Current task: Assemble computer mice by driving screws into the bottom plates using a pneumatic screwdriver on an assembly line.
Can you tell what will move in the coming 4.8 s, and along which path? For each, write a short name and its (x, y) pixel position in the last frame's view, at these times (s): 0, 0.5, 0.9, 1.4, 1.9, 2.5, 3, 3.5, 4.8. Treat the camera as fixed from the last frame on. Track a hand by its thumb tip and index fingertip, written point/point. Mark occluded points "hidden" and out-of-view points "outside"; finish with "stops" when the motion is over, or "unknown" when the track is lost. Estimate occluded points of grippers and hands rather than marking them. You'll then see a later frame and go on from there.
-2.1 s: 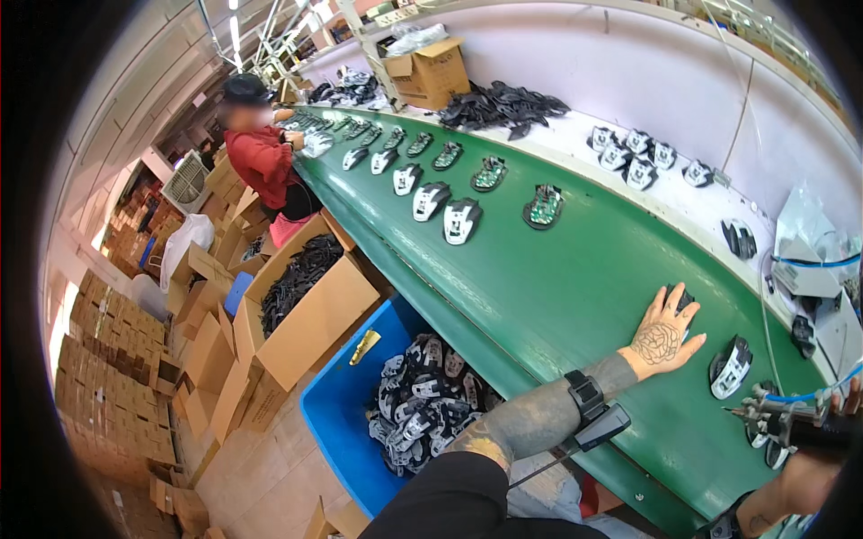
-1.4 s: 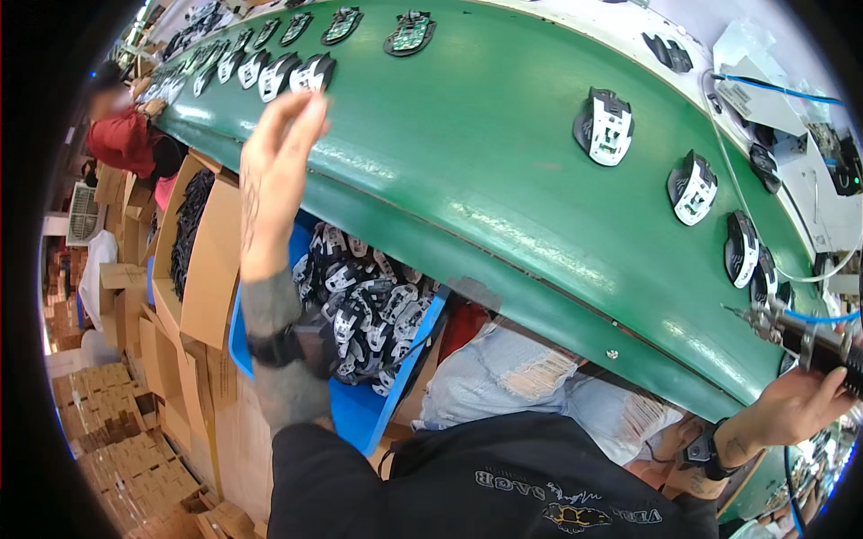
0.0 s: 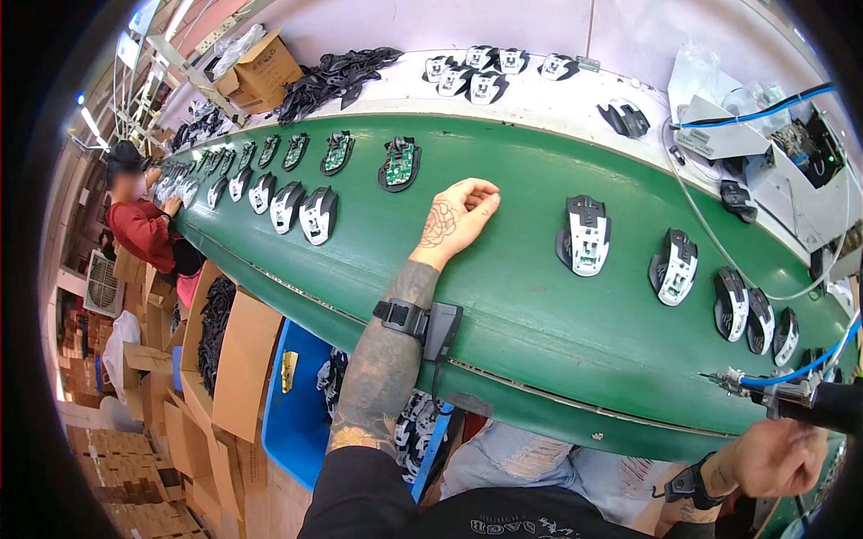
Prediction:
pneumatic screwdriver: (813, 403) (801, 409) (800, 361) (807, 351) (806, 356) (792, 351) (801, 353) (805, 342) (834, 312)
white and black mouse top shell: (318, 216) (318, 216) (355, 157) (397, 159) (397, 163) (361, 158) stops
white and black mouse top shell: (286, 206) (286, 206) (286, 206) (286, 206) (286, 206) (293, 182) (352, 149) (360, 152) hidden
black mouse base with circuit board: (336, 152) (336, 152) (336, 152) (336, 152) (336, 152) (336, 152) hidden hidden (594, 265)
left hand: (496, 197)/(493, 192) (377, 182)/(358, 168) (368, 165)/(351, 148) (414, 161)/(398, 142) (426, 159)/(410, 141) (316, 179)/(291, 167) (364, 150)/(349, 135) (377, 150)/(361, 135) (593, 224)/(611, 224)
right hand: (791, 473)/(807, 466) (801, 436)/(826, 423) (772, 391)/(799, 369) (765, 389)/(803, 375) (761, 383)/(799, 371) (741, 386)/(784, 362) (748, 391)/(786, 364) (766, 386)/(793, 362) unknown

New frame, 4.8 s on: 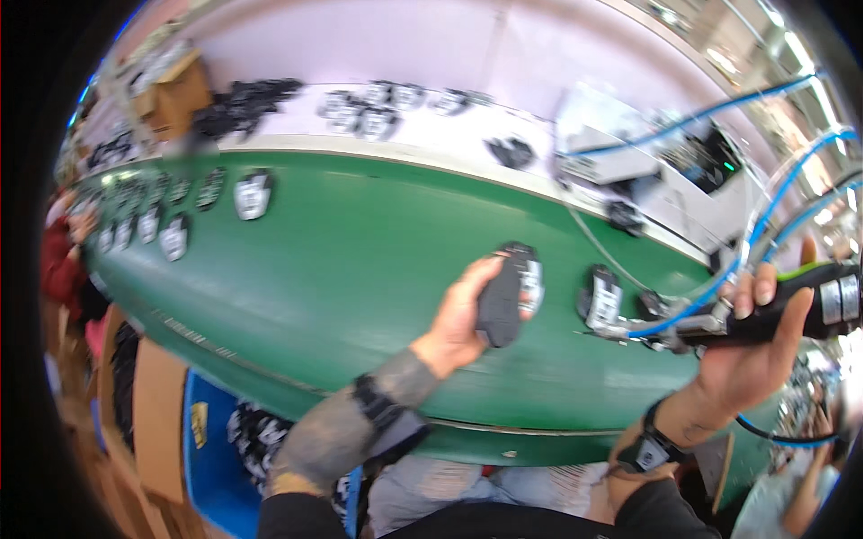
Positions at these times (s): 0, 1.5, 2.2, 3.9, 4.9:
pneumatic screwdriver: (755, 313) (699, 323) (698, 362) (652, 368) (651, 383)
black mouse base with circuit board: (499, 299) (530, 327) (491, 287) (493, 302) (486, 306)
left hand: (496, 259)/(513, 257) (528, 304)/(547, 290) (473, 259)/(489, 236) (473, 274)/(494, 245) (481, 279)/(498, 256)
right hand: (809, 306)/(797, 238) (821, 388)/(784, 338) (777, 372)/(796, 309) (788, 405)/(791, 297) (798, 468)/(747, 418)

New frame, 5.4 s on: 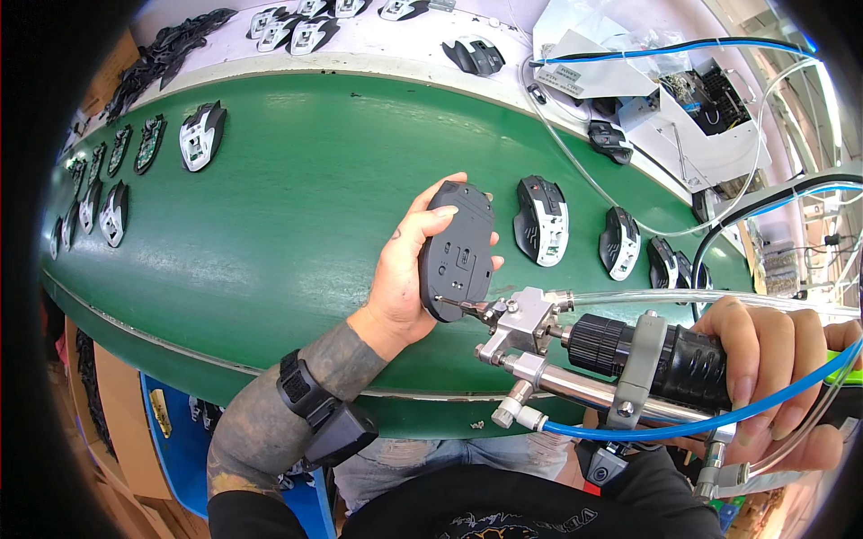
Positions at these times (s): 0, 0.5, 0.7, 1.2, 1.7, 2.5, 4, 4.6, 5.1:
pneumatic screwdriver: (677, 364) (691, 355) (688, 336) (712, 299) (746, 304) (728, 284) (719, 289) (724, 286) (708, 318)
white and black mouse top shell: (202, 136) (202, 136) (202, 136) (202, 136) (229, 125) hidden hidden hidden hidden
white and black mouse top shell: hidden (496, 236) (531, 243) stops
black mouse base with circuit board: hidden hidden hidden hidden hidden (482, 254) (493, 271) (494, 271) (451, 219)
left hand: (440, 208)/(466, 181) (454, 186)/(466, 176) (442, 183)/(447, 177) (149, 244)/(147, 230) (268, 122)/(235, 104) (479, 203)/(495, 180) (493, 222)/(513, 200) (496, 220)/(510, 196) (424, 171)/(453, 148)

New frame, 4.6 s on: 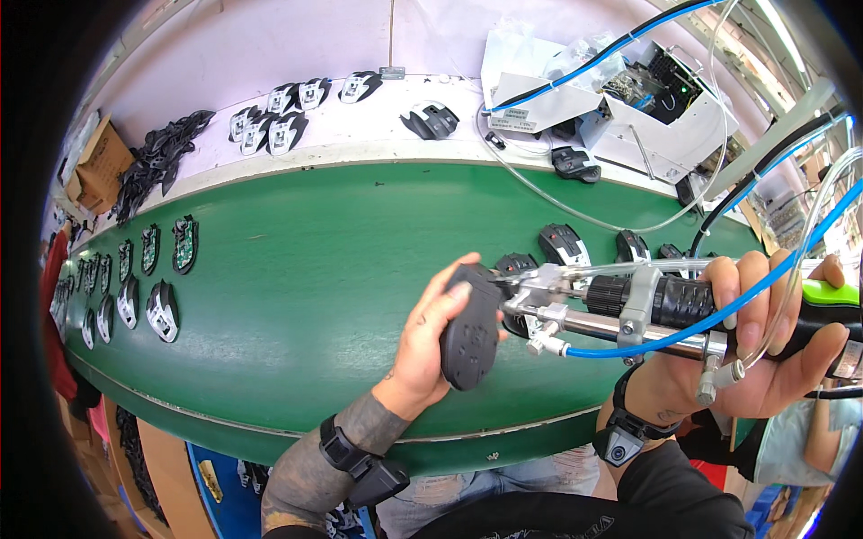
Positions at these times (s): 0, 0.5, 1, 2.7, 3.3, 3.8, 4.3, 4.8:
pneumatic screwdriver: (674, 299) (634, 348) (651, 353) (700, 334) (739, 255) (760, 191) (748, 172) (740, 181)
white and black mouse top shell: hidden hidden hidden (478, 292) (503, 289) (539, 293) stops
black mouse base with circuit board: (469, 327) (422, 291) (420, 288) hidden hidden hidden hidden hidden
left hand: (458, 285)/(474, 255) (387, 257)/(413, 226) (389, 254)/(407, 227) (475, 309)/(467, 272) (487, 330)/(485, 274) (215, 269)/(187, 252) (201, 233)/(184, 222) (216, 208)/(205, 197)
right hand: (840, 352)/(844, 245) (824, 380)/(823, 277) (842, 399)/(838, 281) (860, 311)/(831, 177) (774, 200)/(781, 162) (737, 180)/(756, 162) (727, 171)/(750, 151) (709, 180)/(744, 158)

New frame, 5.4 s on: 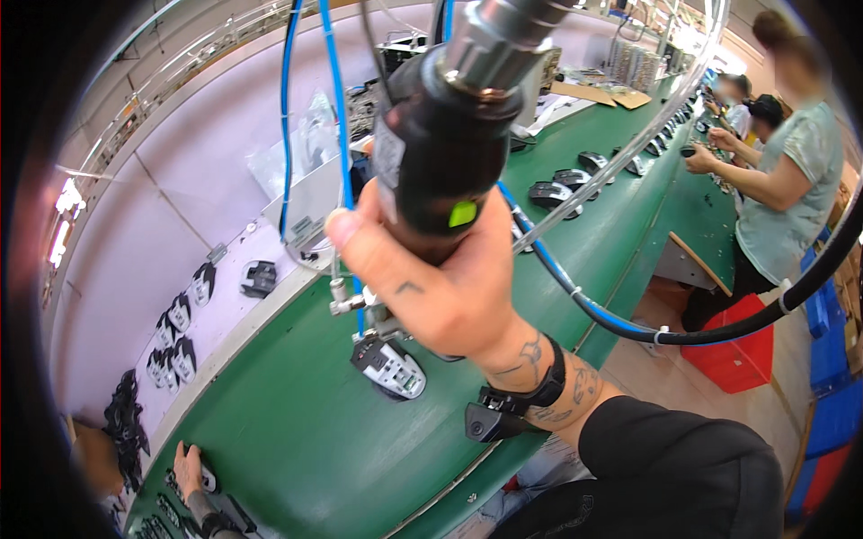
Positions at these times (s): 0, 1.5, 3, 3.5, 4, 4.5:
pneumatic screwdriver: (434, 168) (393, 188) (459, 299) (470, 299) (445, 308) (476, 352)
black mouse base with circuit board: hidden hidden (362, 440) (337, 436) (340, 443) (313, 435)
left hand: (194, 451)/(179, 443) (210, 458)/(193, 454) (357, 423)/(368, 376) (332, 419)/(335, 375) (338, 428)/(345, 375) (303, 415)/(305, 382)
right hand: (341, 236)/(372, 171) (312, 254)/(331, 169) (644, 175)/(473, 138) (685, 172)/(505, 114) (656, 188)/(450, 129) (693, 237)/(513, 246)

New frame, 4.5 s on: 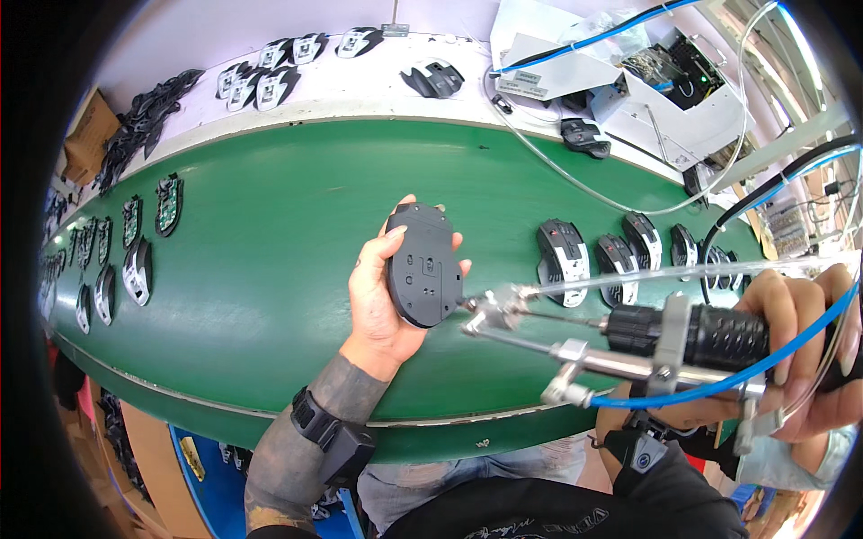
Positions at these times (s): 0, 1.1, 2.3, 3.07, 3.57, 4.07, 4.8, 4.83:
pneumatic screwdriver: (701, 337) (666, 368) (773, 347) (715, 329) (700, 305) (689, 288) (699, 297) (700, 294)
white and black mouse top shell: (138, 271) (138, 271) (149, 260) (185, 188) hidden hidden hidden hidden
black mouse base with circuit board: (169, 203) (169, 203) (169, 203) (219, 215) (287, 232) (448, 297) (465, 317) (464, 313)
left hand: (395, 231)/(416, 200) (413, 236)/(429, 212) (168, 248)/(145, 240) (215, 172)/(198, 162) (313, 174)/(336, 172) (430, 262)/(456, 224) (439, 282)/(470, 234) (435, 277)/(463, 231)

